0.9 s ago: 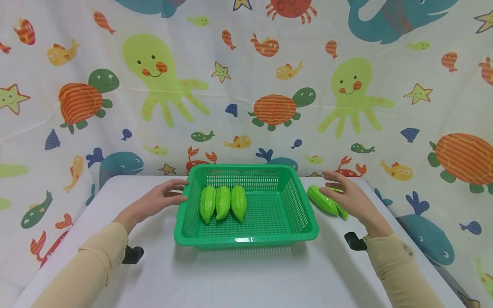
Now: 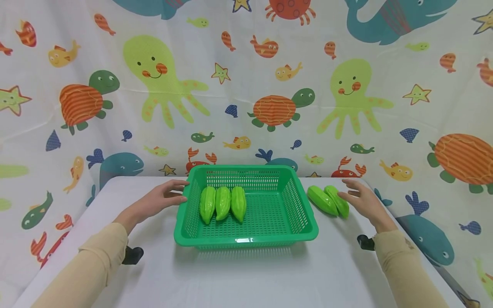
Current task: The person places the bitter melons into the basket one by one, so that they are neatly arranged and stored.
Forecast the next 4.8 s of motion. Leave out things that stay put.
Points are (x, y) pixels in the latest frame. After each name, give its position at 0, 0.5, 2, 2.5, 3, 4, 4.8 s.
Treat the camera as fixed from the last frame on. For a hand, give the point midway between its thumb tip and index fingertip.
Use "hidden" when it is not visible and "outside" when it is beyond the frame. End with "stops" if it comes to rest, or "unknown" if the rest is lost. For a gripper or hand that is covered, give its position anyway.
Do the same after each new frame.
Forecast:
green bitter melon: (337, 201) (337, 201) (340, 204) (341, 201) (340, 187) (301, 169) (278, 170)
right hand: (337, 188) (333, 194) (330, 199) (333, 195) (334, 181) (295, 162) (270, 163)

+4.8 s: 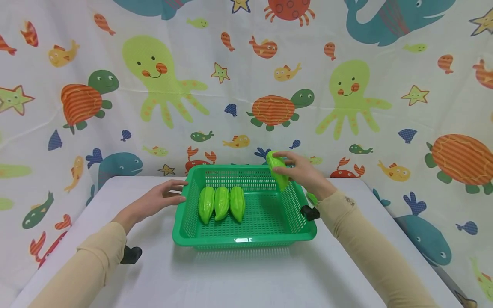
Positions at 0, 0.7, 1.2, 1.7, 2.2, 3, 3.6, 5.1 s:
green bitter melon: (277, 170) (264, 182) (259, 194) (256, 203) (252, 204) stops
right hand: (269, 163) (254, 174) (247, 186) (244, 196) (241, 196) (242, 194) (261, 177) (308, 180)

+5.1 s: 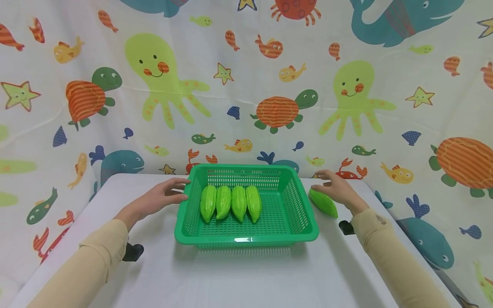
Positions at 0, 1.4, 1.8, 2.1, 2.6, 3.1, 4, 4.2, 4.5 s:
green bitter melon: (323, 202) (323, 201) (323, 204) (323, 206) (324, 194) (317, 178) (292, 168) (285, 171) (279, 176)
right hand: (310, 181) (312, 199) (312, 201) (312, 202) (314, 186) (309, 169) (281, 159) (274, 161) (268, 165)

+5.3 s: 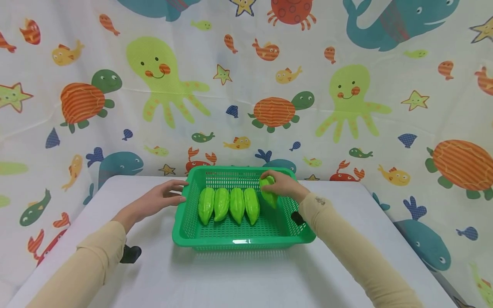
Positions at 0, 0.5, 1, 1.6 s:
green bitter melon: (268, 192) (268, 200) (267, 205) (267, 206)
right hand: (256, 184) (256, 193) (256, 198) (255, 200)

